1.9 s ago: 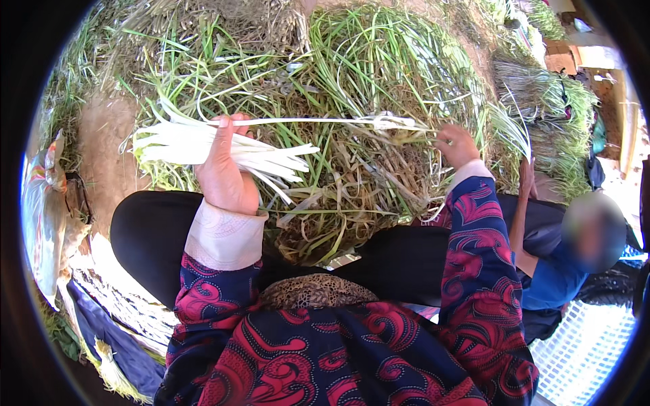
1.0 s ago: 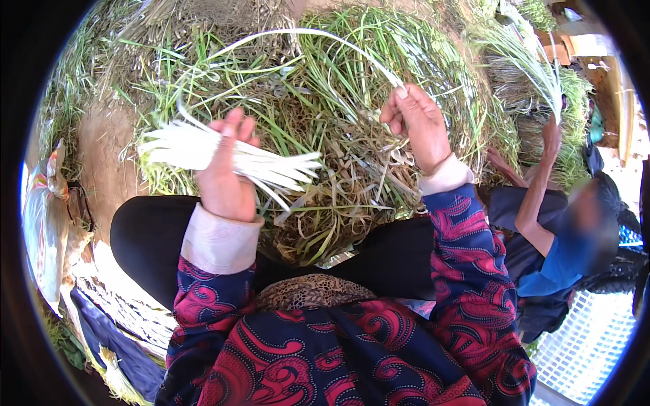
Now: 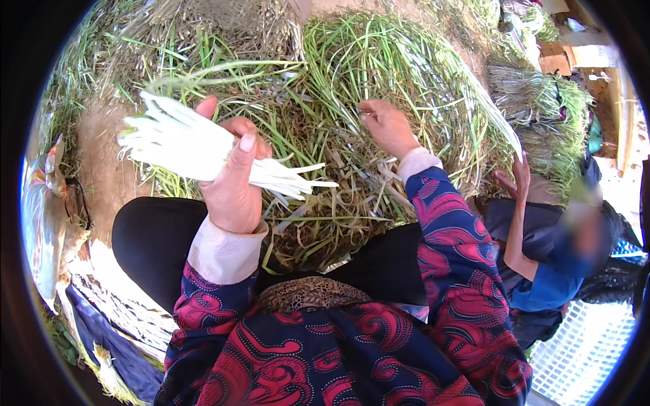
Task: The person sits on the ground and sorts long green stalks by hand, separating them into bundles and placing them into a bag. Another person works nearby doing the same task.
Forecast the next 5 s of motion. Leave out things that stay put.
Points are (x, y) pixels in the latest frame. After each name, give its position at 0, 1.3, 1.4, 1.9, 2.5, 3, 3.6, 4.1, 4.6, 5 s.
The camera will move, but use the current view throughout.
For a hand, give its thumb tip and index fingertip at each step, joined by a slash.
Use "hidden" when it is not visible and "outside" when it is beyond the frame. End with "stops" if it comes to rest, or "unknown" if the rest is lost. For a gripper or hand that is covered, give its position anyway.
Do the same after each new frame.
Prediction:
bundle of peeled pale stalks: (201, 150) (245, 144) (244, 148) (236, 147) (218, 148) (177, 154) (232, 160) (207, 151) (233, 146) (234, 144)
single green stalk: hidden (303, 136) (298, 139) (283, 150) (265, 146) (233, 128) (263, 126) hidden hidden hidden
left hand: (248, 137)/(216, 99) (289, 142)/(276, 140) (296, 149)/(282, 144) (281, 148)/(270, 144) (231, 125)/(223, 121) (169, 126)/(166, 124) (249, 139)/(242, 139) (240, 135)/(230, 117) (273, 140)/(268, 145) (272, 138)/(268, 146)
right hand: (364, 117)/(363, 108) (411, 128)/(413, 119) (349, 150)/(348, 132) (335, 214)/(331, 207) (349, 171)/(340, 150) (429, 147)/(426, 136) (335, 168)/(340, 168) (322, 142)/(323, 141) (356, 169)/(356, 165) (367, 136)/(373, 134)

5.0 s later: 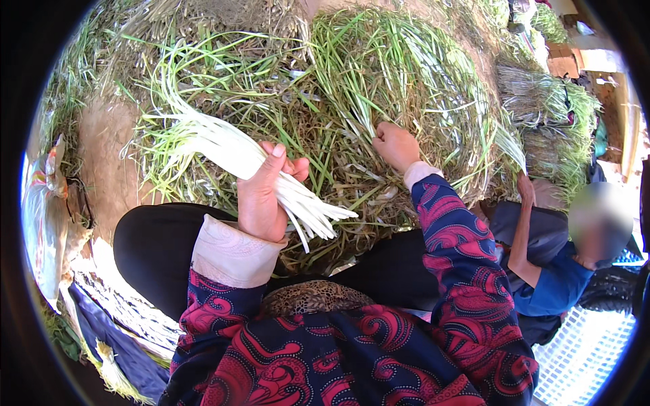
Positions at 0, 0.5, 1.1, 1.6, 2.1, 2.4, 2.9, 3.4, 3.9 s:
bundle of peeled pale stalks: (238, 152) (249, 148) (265, 147) (210, 156) (231, 153) (233, 161) (235, 166) (237, 177) (198, 178)
few leafy green stalks: (360, 110) (361, 103) (326, 135) (291, 132) (285, 155) (291, 168) (305, 149) (303, 165) (270, 173)
left hand: (278, 146)/(274, 154) (304, 155)/(291, 151) (326, 163)/(316, 158) (253, 138)/(243, 140) (274, 154)/(266, 148) (279, 167)/(268, 158) (278, 161)/(269, 149) (271, 164)/(269, 158) (218, 160)/(221, 156)
right hand: (375, 138)/(381, 135) (386, 126)/(387, 126) (341, 165)/(347, 159) (438, 126)/(443, 122) (340, 173)/(332, 167) (320, 173)/(314, 165) (370, 160)/(370, 158) (352, 165)/(354, 164) (459, 144)/(463, 130)

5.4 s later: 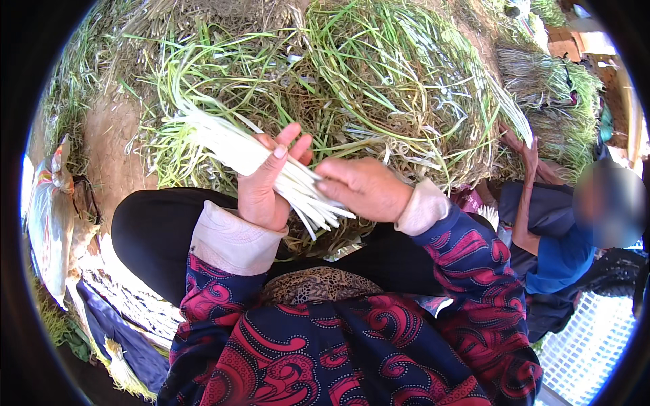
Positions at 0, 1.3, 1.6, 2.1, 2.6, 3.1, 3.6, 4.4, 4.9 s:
bundle of peeled pale stalks: (244, 152) (224, 141) (218, 142) (226, 141) (229, 135) (257, 132) (257, 132) (240, 137) (261, 142)
few leafy green stalks: hidden hidden hidden hidden (415, 28) (328, 127) (308, 122) (314, 134) (298, 134)
left hand: (278, 146)/(267, 138) (261, 134)/(258, 135) (254, 131)/(252, 131) (267, 134)/(263, 134) (277, 129)/(270, 127) (306, 136)/(292, 128) (312, 144)/(296, 134) (290, 132)/(276, 124) (324, 162)/(314, 144)
right hand: (323, 182)/(322, 176) (368, 130)/(373, 124) (396, 89)/(381, 83) (329, 144)/(338, 137) (428, 88)/(420, 56) (373, 167)/(371, 149) (335, 162)/(334, 161) (480, 87)/(478, 92) (313, 150)/(317, 138)

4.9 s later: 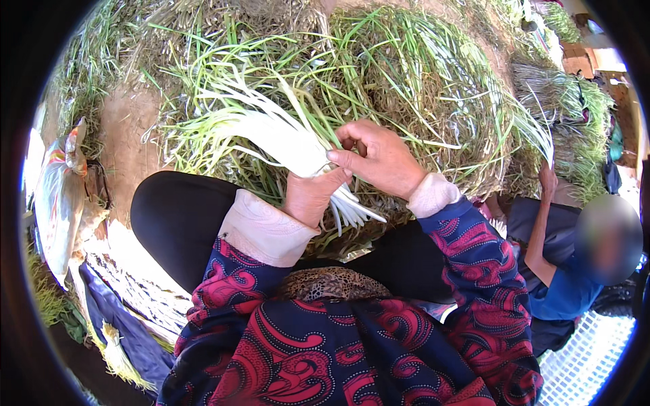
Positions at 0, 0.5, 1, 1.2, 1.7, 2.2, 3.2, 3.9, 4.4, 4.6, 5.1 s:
bundle of peeled pale stalks: (286, 142) (282, 141) (286, 141) (281, 141) (246, 130) (220, 132) (257, 136) (260, 140) (221, 141) (228, 138) (211, 142)
few leafy green stalks: (323, 137) (322, 136) (324, 138) (327, 135) (306, 145) (299, 147) (316, 147) (299, 148) (286, 141) (289, 148) (295, 113)
left hand: (345, 166)/(337, 148) (344, 162)/(338, 148) (345, 163)/(340, 151) (338, 157)/(337, 147) (295, 126)/(290, 119) (229, 111)/(228, 104) (307, 144)/(297, 121) (306, 148)/(282, 119) (243, 116)/(222, 97) (248, 121)/(227, 97) (227, 118)/(212, 101)
right hand: (337, 153)/(340, 143) (346, 145)/(348, 128) (345, 151)/(343, 147) (350, 148)/(352, 143) (397, 217)/(399, 210) (428, 196)/(427, 193) (331, 164)/(336, 157) (388, 144)/(395, 140) (432, 148)/(430, 133) (352, 193)/(345, 185) (406, 144)/(398, 162)

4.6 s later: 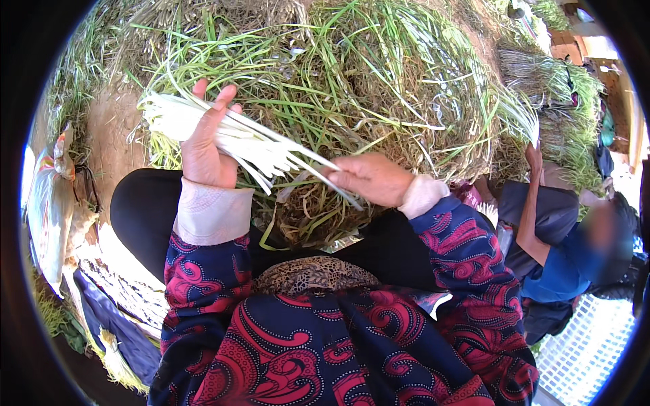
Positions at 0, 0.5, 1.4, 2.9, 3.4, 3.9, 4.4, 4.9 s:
bundle of peeled pale stalks: (205, 126) (189, 130) (53, 237) (247, 206) (251, 202) (236, 202) (216, 217) (57, 183)
few leafy green stalks: (266, 132) (270, 96) hidden hidden hidden hidden hidden hidden
left hand: (224, 107)/(205, 87) (204, 105)/(191, 91) (38, 200)/(37, 192) (212, 176)/(254, 143) (242, 172)/(259, 152) (239, 174)/(249, 152) (136, 160)/(167, 131) unknown
right hand: (333, 175)/(325, 169) (384, 121)/(377, 140) (399, 93)/(387, 72) (284, 294)/(281, 258) (313, 261)/(324, 250) (337, 270)/(338, 228) (269, 302)/(264, 269) (277, 280)/(266, 260)

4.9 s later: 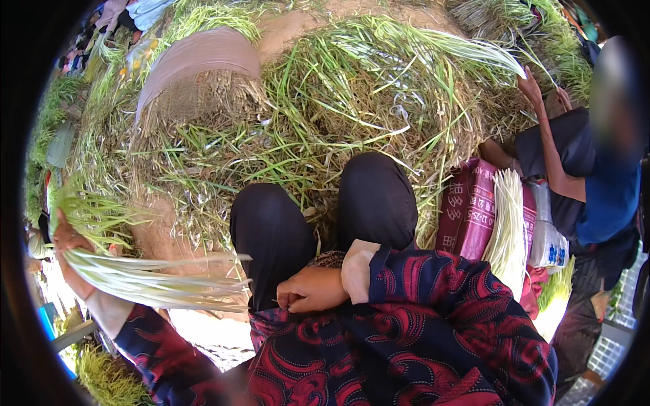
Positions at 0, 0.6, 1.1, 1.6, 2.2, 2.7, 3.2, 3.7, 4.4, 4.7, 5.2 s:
bundle of peeled pale stalks: (122, 278) (342, 216) (339, 243) (324, 276) (306, 270) (316, 267) (322, 280) (320, 276) (312, 280) (313, 275) (311, 280)
left hand: (58, 238)/(62, 208) (281, 306)/(291, 290) (283, 318)/(286, 306) (285, 327)/(284, 309) (278, 329)/(281, 311) (273, 334)/(274, 314) (276, 331)/(277, 311) stops
right hand: (289, 308)/(279, 296) (401, 197)/(373, 180) (417, 186)/(415, 182) (436, 210)/(440, 200) (466, 174)/(467, 165) (398, 192)/(396, 175) (432, 194)/(434, 186) (399, 204)/(382, 197) (425, 173)/(433, 175) (377, 220)/(373, 207) (405, 163)/(412, 164)

